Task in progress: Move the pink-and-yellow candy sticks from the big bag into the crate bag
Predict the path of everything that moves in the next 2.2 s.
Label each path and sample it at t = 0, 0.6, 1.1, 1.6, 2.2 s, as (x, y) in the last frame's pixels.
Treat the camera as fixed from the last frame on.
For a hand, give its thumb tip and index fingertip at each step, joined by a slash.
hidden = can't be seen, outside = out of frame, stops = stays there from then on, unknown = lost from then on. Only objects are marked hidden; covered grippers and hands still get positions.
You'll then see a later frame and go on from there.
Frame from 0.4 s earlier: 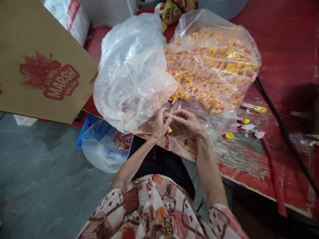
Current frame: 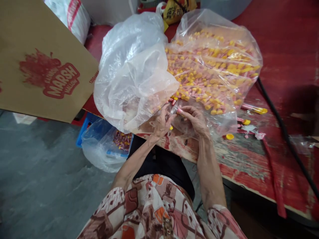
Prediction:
pink-and-yellow candy stick: hidden (186, 112) (179, 115) hidden hidden
left hand: (174, 113)/(171, 104) (174, 118)/(173, 115) (177, 119)/(176, 118) (177, 119)/(177, 116) (171, 118)/(173, 117)
right hand: (178, 110)/(180, 110) (187, 104)/(187, 114) (178, 113)/(174, 109) (183, 112)/(181, 107) (189, 107)/(187, 106)

